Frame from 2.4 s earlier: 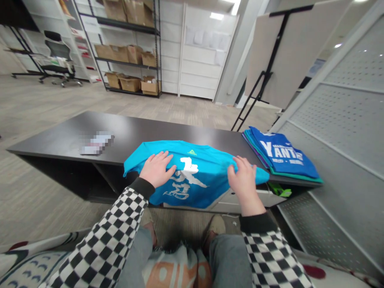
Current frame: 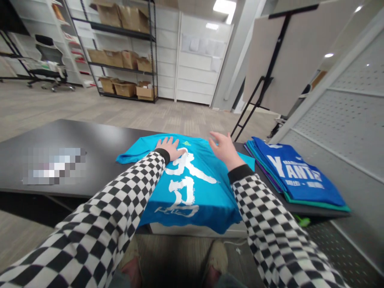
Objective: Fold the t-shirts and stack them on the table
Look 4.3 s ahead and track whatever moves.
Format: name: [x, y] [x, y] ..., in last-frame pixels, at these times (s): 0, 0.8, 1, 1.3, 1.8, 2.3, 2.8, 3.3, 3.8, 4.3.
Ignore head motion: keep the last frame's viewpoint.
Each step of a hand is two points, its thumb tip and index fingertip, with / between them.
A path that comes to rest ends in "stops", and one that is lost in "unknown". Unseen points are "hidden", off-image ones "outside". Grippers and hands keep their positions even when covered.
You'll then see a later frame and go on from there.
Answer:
turquoise t-shirt with white calligraphy: [185, 179] [184, 179] [183, 180] [182, 181] [182, 180] [181, 181] [180, 180] [179, 197] [182, 186] [181, 188]
left hand: [186, 149]/[178, 139] [134, 159]/[135, 154] [122, 164]/[130, 157] [121, 155]/[112, 149] [131, 153]/[125, 148] [127, 153]/[130, 150] [131, 155]/[132, 152] [104, 191]/[109, 184] [122, 185]/[125, 186] [109, 186]/[111, 189]
right hand: [211, 139]/[210, 134] [237, 171]/[234, 167] [240, 170]/[235, 168] [235, 169]/[234, 165] [234, 169]/[237, 166] [244, 167]/[242, 168] [240, 167]/[240, 165] [253, 209]/[249, 203] [208, 200]/[203, 194] [209, 199]/[206, 193]

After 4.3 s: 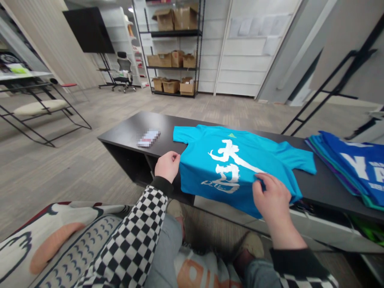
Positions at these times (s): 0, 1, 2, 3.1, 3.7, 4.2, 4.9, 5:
turquoise t-shirt with white calligraphy: [232, 166] [228, 164] [228, 165] [226, 165] [225, 165] [229, 168] [240, 166] [239, 166]
left hand: [178, 156]/[179, 159] [180, 167]/[176, 171] [179, 167]/[174, 170] [178, 169]/[174, 171] [179, 171]/[175, 173] [192, 182]/[182, 188] [244, 145]/[238, 141] [243, 145]/[238, 139]
right hand: [258, 180]/[254, 176] [295, 185]/[290, 180] [302, 176]/[300, 177] [286, 181]/[286, 172] [286, 181]/[284, 172] [298, 178]/[292, 167] [252, 179]/[243, 175] [247, 181]/[239, 177]

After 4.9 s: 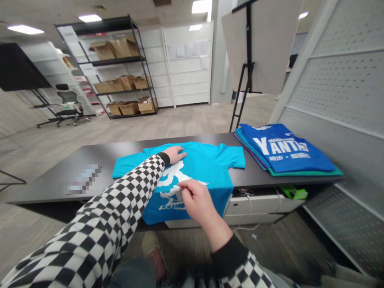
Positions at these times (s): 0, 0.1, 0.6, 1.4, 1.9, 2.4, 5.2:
turquoise t-shirt with white calligraphy: [187, 174] [187, 174] [188, 174] [187, 173] [187, 175] [183, 173] [178, 165]
left hand: [187, 153]/[185, 149] [187, 153]/[184, 148] [194, 149]/[188, 142] [208, 151]/[204, 143] [217, 152]/[213, 144] [229, 157]/[223, 147] [248, 161]/[243, 152]
right hand: [185, 188]/[176, 187] [183, 191]/[174, 190] [181, 191]/[173, 193] [179, 195]/[173, 199] [177, 199]/[174, 205] [175, 205]/[168, 202] unknown

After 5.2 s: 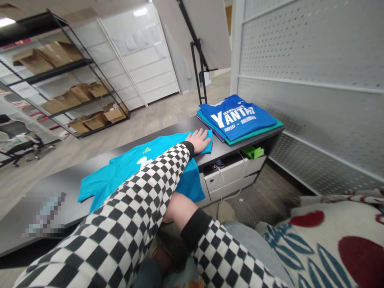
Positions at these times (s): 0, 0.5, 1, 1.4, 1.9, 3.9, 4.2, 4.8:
turquoise t-shirt with white calligraphy: [150, 164] [149, 167] [154, 169] [153, 170] [154, 170] [150, 167] [156, 175] [153, 175]
left hand: [211, 138]/[207, 131] [211, 136]/[207, 130] [196, 128]/[194, 123] [183, 143]/[178, 136] [186, 142]/[179, 134] [215, 141]/[212, 132] [183, 136]/[180, 126] [122, 153]/[120, 147]

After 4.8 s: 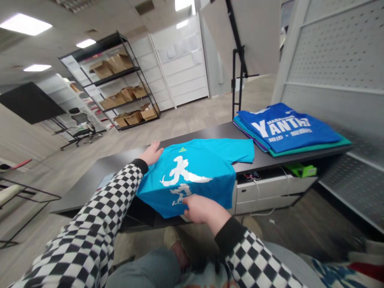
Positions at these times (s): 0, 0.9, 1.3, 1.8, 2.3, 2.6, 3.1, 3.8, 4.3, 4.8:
left hand: [162, 148]/[159, 142] [189, 150]/[186, 144] [200, 150]/[196, 142] [207, 148]/[200, 140] [207, 149]/[200, 140] [204, 148]/[199, 141] [205, 149]/[197, 140] [195, 149]/[187, 142] [186, 148]/[179, 141] [183, 152]/[176, 146]

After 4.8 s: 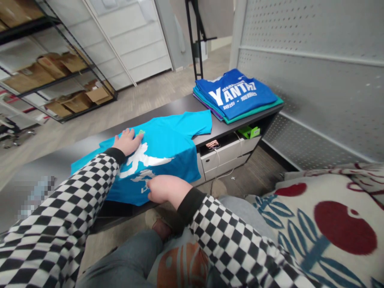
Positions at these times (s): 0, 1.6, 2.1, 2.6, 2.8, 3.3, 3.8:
left hand: [141, 134]/[133, 129] [119, 147]/[109, 143] [113, 146]/[105, 144] [107, 151]/[96, 149] [103, 153]/[92, 150] [97, 157]/[91, 155] [103, 159]/[93, 155]
right hand: [150, 194]/[150, 192] [150, 194]/[149, 192] [150, 194]/[150, 194] [150, 195]/[150, 193] [151, 197]/[150, 195] [153, 202]/[151, 198] [155, 204]/[156, 203]

